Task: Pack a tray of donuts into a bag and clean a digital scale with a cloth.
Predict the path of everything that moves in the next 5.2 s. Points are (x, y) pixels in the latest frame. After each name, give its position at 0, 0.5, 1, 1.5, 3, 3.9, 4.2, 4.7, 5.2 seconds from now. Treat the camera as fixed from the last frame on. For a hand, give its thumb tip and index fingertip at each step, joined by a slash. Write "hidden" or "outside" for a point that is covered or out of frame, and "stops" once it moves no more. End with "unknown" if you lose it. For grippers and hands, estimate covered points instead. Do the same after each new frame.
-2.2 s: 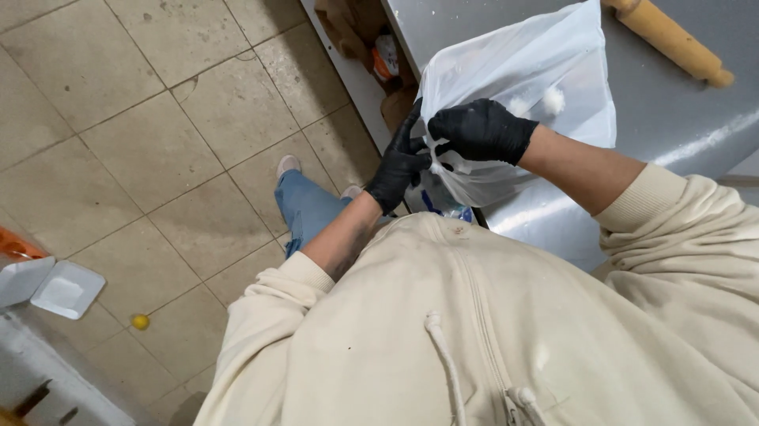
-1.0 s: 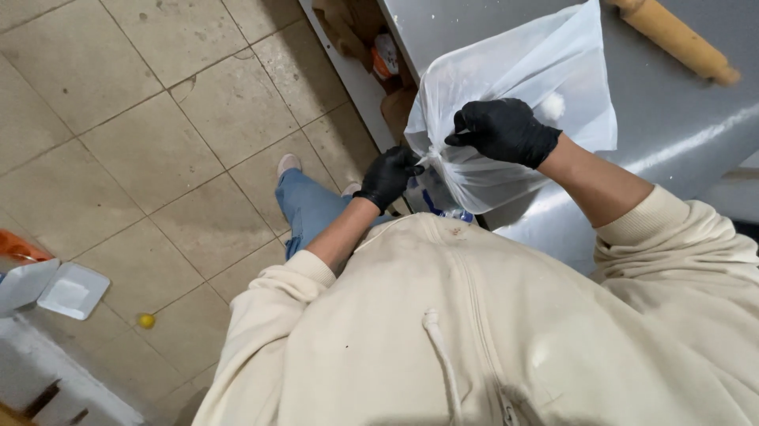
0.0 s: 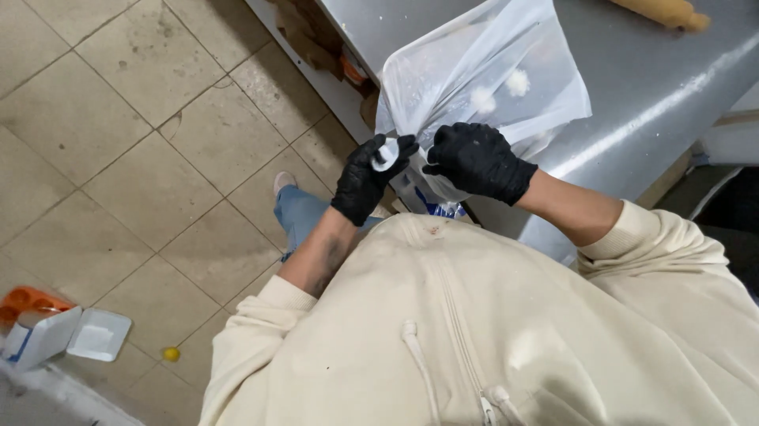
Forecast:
tray wrapped in white plastic bag: (484, 92) (479, 93) (479, 89) (482, 89) (482, 106) (317, 99) (187, 88) outside outside
left hand: (379, 143)/(402, 140) (439, 177)/(436, 162) (405, 160)/(404, 116) (408, 158)/(400, 109) (409, 131)/(400, 126) (209, 143)/(226, 125) (41, 187)/(74, 163) outside outside
right hand: (431, 167)/(443, 154) (427, 156)/(425, 145) (420, 142)/(424, 129) (421, 147)/(426, 136) (566, 66)/(561, 84) unknown

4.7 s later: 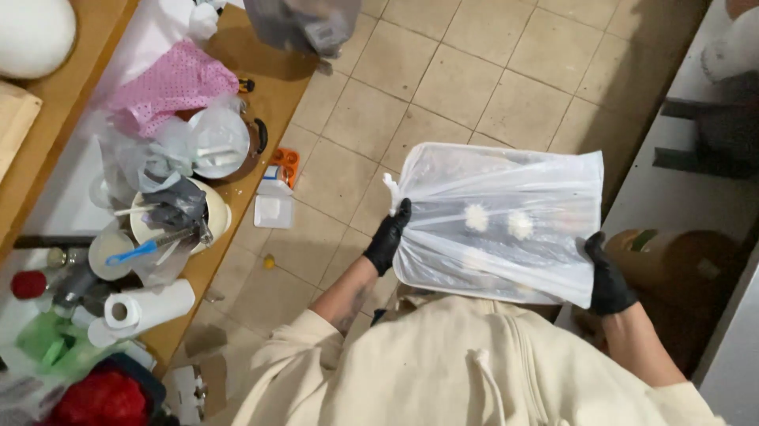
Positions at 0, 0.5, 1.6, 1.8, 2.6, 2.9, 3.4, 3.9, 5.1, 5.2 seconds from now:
tray wrapped in white plastic bag: (498, 222) (436, 140) (399, 128) (389, 122) (335, 126) (324, 137) (373, 141) hidden hidden hidden
left hand: (406, 208)/(413, 203) (338, 136)/(362, 142) (309, 113)/(305, 128) (294, 125)/(288, 141) (290, 169)/(280, 179) (277, 196)/(265, 201) (406, 200)/(399, 192) outside/(756, 201) outside outside
right hand: (592, 243)/(570, 240) (516, 136)/(495, 145) (452, 144)/(436, 152) (432, 139)/(416, 147) (362, 124)/(355, 141) (355, 142)/(359, 168) (509, 171)/(503, 181) outside outside outside

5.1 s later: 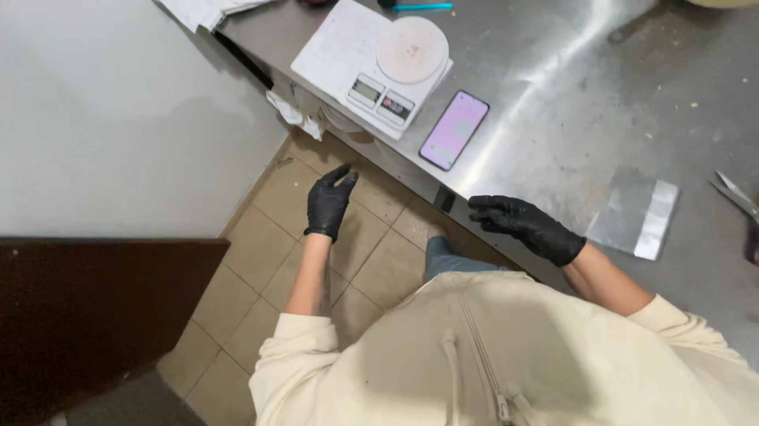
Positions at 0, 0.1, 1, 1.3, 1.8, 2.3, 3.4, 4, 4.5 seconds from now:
white digital kitchen scale: (400, 73) (400, 73) outside outside outside outside outside outside outside
open handwritten notebook: (338, 53) (338, 53) (338, 53) (338, 53) (338, 53) (367, 71) (368, 87) stops
metal dough scraper: (634, 213) (634, 213) (634, 213) (634, 213) (634, 213) (634, 213) (662, 262) (684, 173) (675, 173)
left hand: (356, 179)/(349, 169) (359, 160)/(349, 147) (410, 87)/(403, 74) (419, 84)/(412, 86) (452, 44)/(469, 18) (398, 75)/(412, 49) (461, 48)/(475, 60) (556, 132)/(559, 123) (578, 149)/(577, 141)
right hand: (492, 222)/(474, 207) (487, 201)/(473, 189) (429, 122)/(452, 112) (448, 118)/(464, 112) (567, 109)/(560, 109) (556, 86)/(566, 82) (656, 256)/(704, 280) (687, 179)/(704, 168) (676, 179)/(692, 165)

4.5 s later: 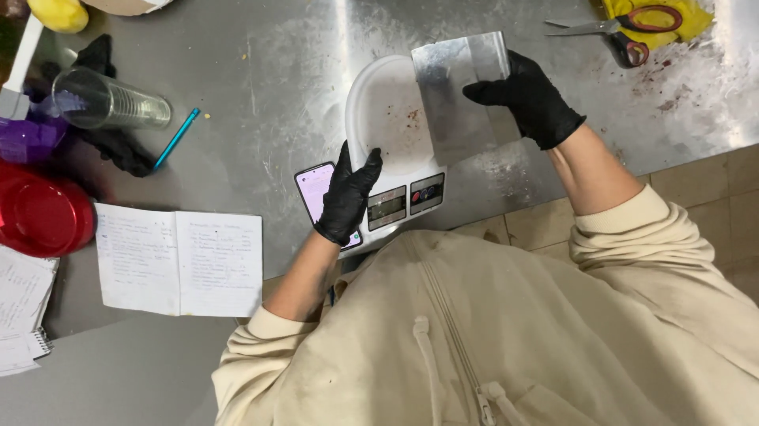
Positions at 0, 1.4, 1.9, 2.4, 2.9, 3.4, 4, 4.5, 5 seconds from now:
white digital kitchen scale: (394, 142) (399, 106) (397, 102) (392, 94) (389, 87) (383, 84) (391, 64) (406, 61) (336, 77)
metal dough scraper: (465, 97) (486, 137) (500, 126) (487, 136) (449, 171) (505, 126) (459, 162) (474, 142) (524, 115)
left hand: (380, 155)/(371, 134) (370, 135)/(362, 114) (360, 129)/(346, 112) (361, 121)/(347, 105) (364, 126)/(345, 109) (350, 129)/(336, 108) (364, 102)/(344, 82) (378, 103)/(357, 87) (311, 132)/(294, 108)
right hand: (470, 97)/(469, 65) (491, 131)/(484, 100) (506, 116)/(501, 92) (488, 129)/(487, 105) (452, 165)/(447, 135) (507, 121)/(509, 95) (465, 159)/(474, 130) (470, 142)/(474, 113) (507, 114)/(518, 81)

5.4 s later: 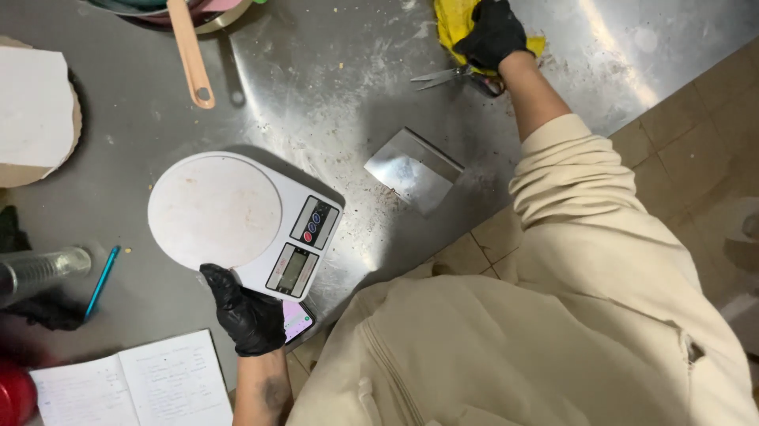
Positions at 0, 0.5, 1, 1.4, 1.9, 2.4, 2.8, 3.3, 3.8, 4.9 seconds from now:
white digital kitchen scale: (243, 225) (259, 223) (272, 207) (268, 187) (274, 162) (248, 177) (242, 184) (251, 196) (248, 190) (297, 208)
yellow cleaning cloth: (465, 30) (489, 36) (526, 45) (351, 237) (331, 225) (330, 232) (339, 182) (335, 174) (278, 264) (345, 203)
left hand: (207, 270)/(223, 239) (225, 268)/(230, 239) (242, 256)/(239, 229) (248, 226)/(257, 197) (253, 211)/(250, 181) (232, 226)/(231, 190) (225, 233)/(220, 194) (248, 241)/(231, 206) (308, 243)/(252, 210) (308, 262)/(263, 212)

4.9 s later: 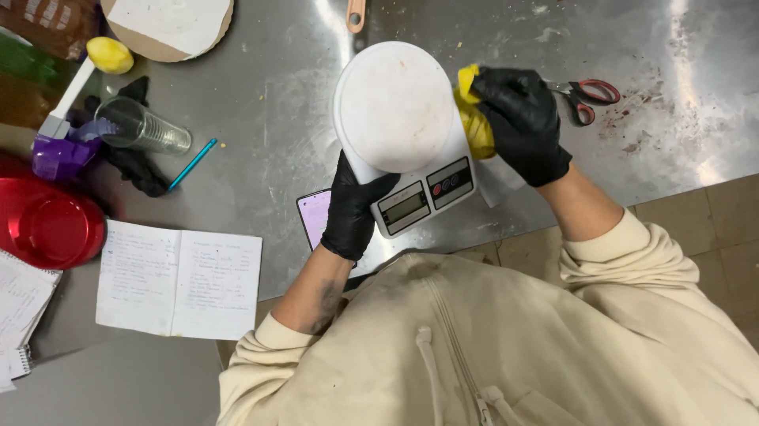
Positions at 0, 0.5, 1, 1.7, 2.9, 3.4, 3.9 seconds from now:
white digital kitchen scale: (403, 133) (402, 133) (406, 125) (409, 135) (423, 156) (419, 154) (424, 158)
yellow cleaning cloth: (474, 115) (475, 127) (449, 133) (447, 121) (477, 147) (456, 167) (478, 145)
left hand: (397, 181)/(369, 130) (400, 181)/(372, 133) (403, 174)/(378, 128) (403, 180)/(376, 132) (410, 189)/(388, 138) (406, 188)/(394, 131) (407, 193)/(384, 139)
right hand: (482, 99)/(474, 82) (427, 162)/(420, 161) (441, 135)/(437, 132) (438, 107)/(442, 101) (418, 183)/(409, 175) (428, 124)/(434, 125) (468, 104)/(465, 88)

